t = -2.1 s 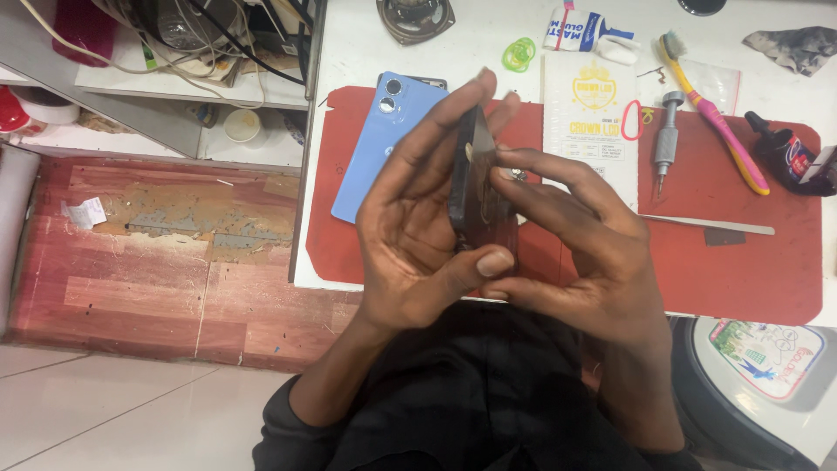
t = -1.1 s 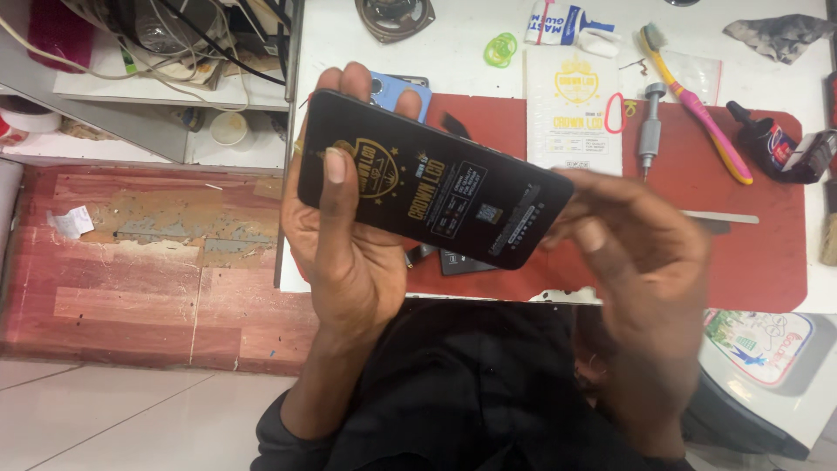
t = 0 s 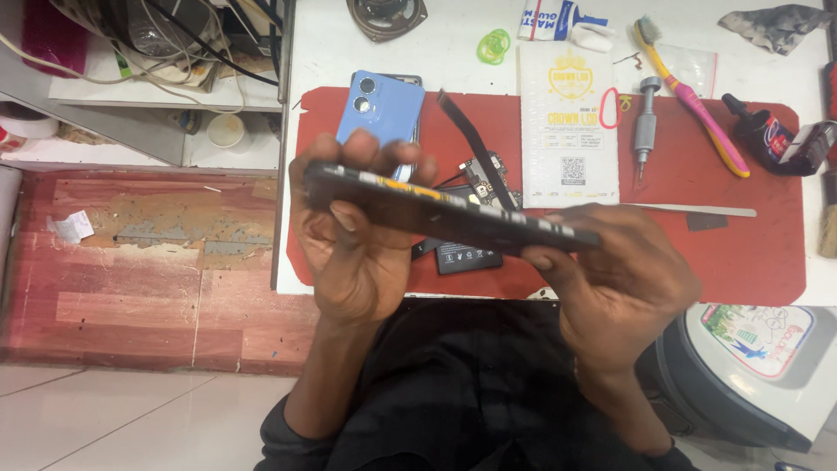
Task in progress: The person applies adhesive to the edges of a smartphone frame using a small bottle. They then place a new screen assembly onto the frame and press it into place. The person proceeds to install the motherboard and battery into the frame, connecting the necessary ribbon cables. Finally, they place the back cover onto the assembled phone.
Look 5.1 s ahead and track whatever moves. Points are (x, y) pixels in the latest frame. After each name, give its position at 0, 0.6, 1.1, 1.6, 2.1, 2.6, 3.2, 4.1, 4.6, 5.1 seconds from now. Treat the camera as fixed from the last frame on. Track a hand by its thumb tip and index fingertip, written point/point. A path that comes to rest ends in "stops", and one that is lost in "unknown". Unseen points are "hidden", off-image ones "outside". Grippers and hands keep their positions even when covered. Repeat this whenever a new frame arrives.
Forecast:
phone screen assembly with frame: (445, 213) (387, 210) (239, 214) (353, 218) (393, 227) (400, 233) (436, 244) (460, 253) stops
motherboard with ribbon cable: (487, 181) (487, 181) (490, 177) (478, 183) (485, 191) (499, 212) (529, 241) (472, 219) (471, 217) (464, 213)
left hand: (345, 212)/(333, 158) (281, 194)/(332, 110) (113, 221)/(165, 119) (260, 180)/(335, 101) (307, 180)/(394, 114) (320, 191)/(418, 125) (363, 219)/(481, 149) (408, 213)/(502, 171) (405, 211)/(500, 167) (430, 213)/(501, 170)
right hand: (534, 246)/(556, 222) (441, 291)/(455, 281) (510, 204)/(522, 164) (499, 207)/(511, 157) (512, 217)/(521, 178) (526, 222)/(535, 207) (584, 216)/(599, 206) (524, 210)/(542, 186) (518, 211)/(537, 190) (503, 205)/(529, 182)

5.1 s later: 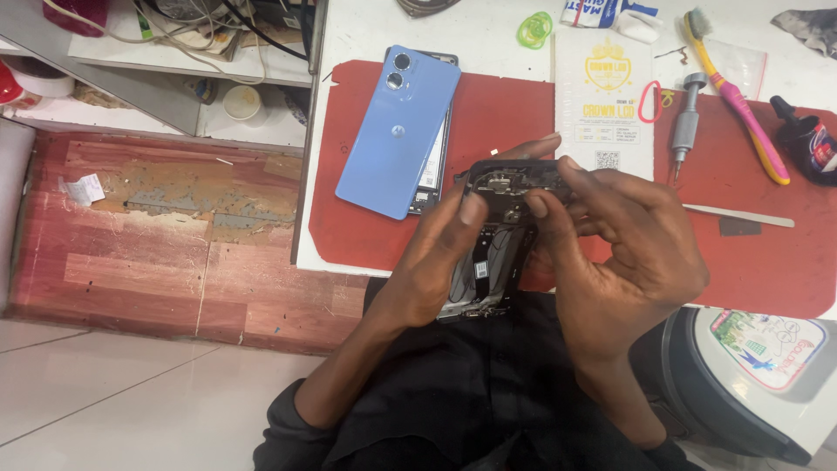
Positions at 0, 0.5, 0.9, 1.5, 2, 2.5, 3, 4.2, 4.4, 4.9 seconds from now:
phone screen assembly with frame: (497, 235) (498, 236) (499, 236) (499, 242) (487, 229) (467, 216) (427, 202) (424, 200) (431, 201) (447, 207)
motherboard with ribbon cable: (514, 192) (514, 194) (512, 193) (508, 191) (494, 174) (468, 157) (409, 148) (407, 146) (419, 147) (435, 152)
black phone battery: (497, 214) (497, 214) (497, 214) (497, 214) (497, 214) (497, 214) (497, 214) (546, 217) (520, 221) (491, 223)
left hand: (471, 193)/(540, 156) (492, 201)/(536, 158) (486, 198)/(538, 164) (471, 183)/(532, 152) (447, 178)/(510, 142) (422, 159)/(491, 112) (458, 219)/(422, 104) (472, 223)/(414, 104) (483, 230)/(432, 107) (494, 222)/(447, 110)
right hand: (539, 193)/(569, 169) (535, 197)/(571, 161) (538, 196)/(570, 167) (553, 190)/(555, 160) (535, 223)/(558, 200) (497, 338)/(493, 292) (508, 247)/(529, 194) (563, 243)/(578, 187) (541, 239)/(552, 180) (518, 250)/(530, 187)

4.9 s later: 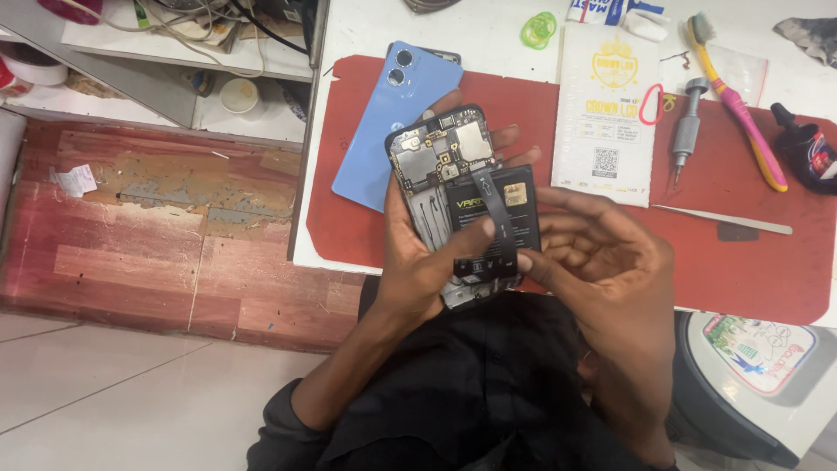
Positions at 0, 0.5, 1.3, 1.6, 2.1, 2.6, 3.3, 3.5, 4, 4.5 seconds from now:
phone screen assembly with frame: (451, 207) (460, 205) (467, 205) (468, 208) (468, 209) (462, 212) (444, 192) (443, 189) (441, 186) (447, 189)
motherboard with ribbon cable: (441, 150) (449, 150) (461, 159) (460, 159) (461, 162) (452, 155) (427, 133) (421, 130) (418, 128) (428, 129)
black phone battery: (494, 224) (493, 234) (496, 257) (484, 249) (481, 242) (475, 238) (461, 221) stops
left hand: (500, 223)/(454, 108) (437, 163)/(463, 99) (448, 163)/(464, 99) (444, 163)/(458, 95) (440, 168)/(453, 95) (436, 170)/(448, 101) (428, 146)/(413, 72) (424, 145)/(406, 72) (422, 140)/(402, 72) (473, 169)/(413, 75)
right hand: (521, 252)/(535, 188) (520, 259)/(524, 212) (537, 259)/(519, 228) (526, 255)/(515, 223) (525, 245)/(522, 209) (518, 232)/(522, 193) (497, 305)/(483, 283) (479, 303)/(472, 281) (509, 294)/(512, 290) (526, 255)/(516, 227)

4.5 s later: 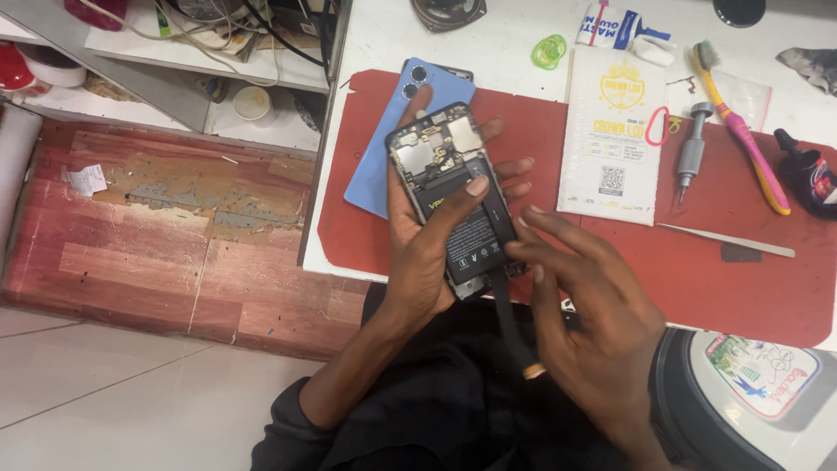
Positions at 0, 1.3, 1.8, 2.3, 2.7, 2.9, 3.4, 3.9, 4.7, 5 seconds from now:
phone screen assembly with frame: (454, 201) (460, 207) (481, 219) (517, 220) (580, 212) (626, 178) (606, 187) (597, 209) (514, 212) (510, 202)
motherboard with ribbon cable: (437, 144) (445, 148) (474, 163) (517, 165) (584, 144) (645, 114) (619, 126) (612, 143) (513, 147) (508, 137)
black phone battery: (467, 229) (468, 228) (486, 244) (517, 247) (580, 226) (623, 194) (603, 203) (594, 228) (515, 230) (514, 218)
left hand: (480, 183)/(424, 92) (499, 202)/(452, 95) (517, 223)/(484, 114) (553, 223)/(522, 114) (502, 199)/(492, 120) (406, 164)/(417, 116) (403, 338)/(400, 309) (539, 179)/(529, 116) (508, 160)/(509, 108) (499, 150)/(498, 93)
right hand: (529, 267)/(520, 240) (506, 273)/(508, 231) (588, 200)/(597, 155) (563, 231)/(543, 200) (630, 214)/(610, 186) (677, 192)/(658, 166) (655, 193)/(636, 167) (649, 218)/(632, 188) (560, 285)/(553, 193) (534, 286)/(549, 183)

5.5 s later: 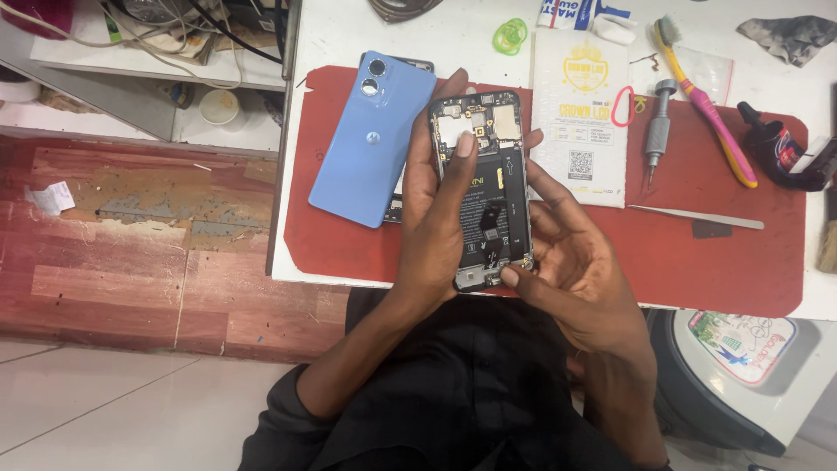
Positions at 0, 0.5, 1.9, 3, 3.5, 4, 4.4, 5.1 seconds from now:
phone screen assembly with frame: (484, 191) (495, 199) (534, 227) (552, 222) (553, 223) (556, 222) (597, 245) (557, 232)
motherboard with ribbon cable: (477, 124) (493, 137) (543, 187) (564, 200) (566, 201) (566, 208) (565, 218) (565, 234)
black phone battery: (489, 208) (497, 218) (530, 265) hidden hidden hidden hidden hidden
left hand: (467, 139)/(462, 77) (459, 165)/(475, 96) (534, 253)/(509, 137) (524, 268)/(522, 137) (529, 273)/(525, 139) (523, 278)/(536, 152) (529, 304)/(559, 213) (508, 284)/(532, 179)
right hand: (505, 276)/(523, 167) (491, 260)/(523, 164) (519, 221)/(561, 144) (537, 243)/(592, 132) (527, 237)/(592, 143) (526, 245)/(596, 159) (537, 282)/(629, 189) (519, 261)/(607, 161)

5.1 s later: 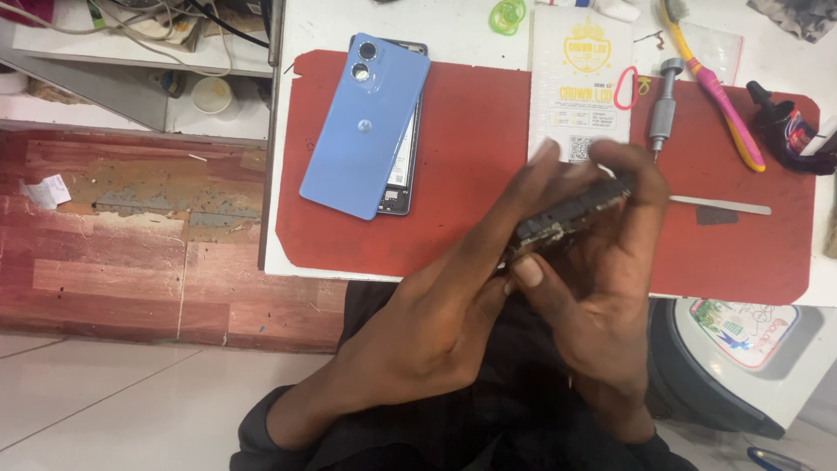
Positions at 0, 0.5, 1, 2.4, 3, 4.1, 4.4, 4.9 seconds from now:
phone screen assembly with frame: (560, 228) (548, 221) (511, 226) (509, 222) (518, 223) (533, 231) stops
motherboard with ribbon cable: (568, 229) (560, 215) (516, 179) (511, 175) (519, 174) (533, 182) stops
black phone battery: hidden hidden (508, 256) (510, 252) (519, 252) (533, 260) stops
left hand: (507, 282)/(531, 172) (512, 279)/(526, 147) (508, 242)/(473, 118) (496, 203)/(488, 126) (503, 200)/(497, 128) (518, 208)/(507, 133) (535, 225)/(499, 128) (536, 226)/(499, 121)
right hand: (519, 257)/(614, 148) (508, 242)/(588, 153) (540, 200)/(540, 121) (535, 195)/(534, 123) (536, 196)/(541, 127) (560, 201)/(559, 135) (556, 202)/(572, 126) (557, 205)/(574, 134)

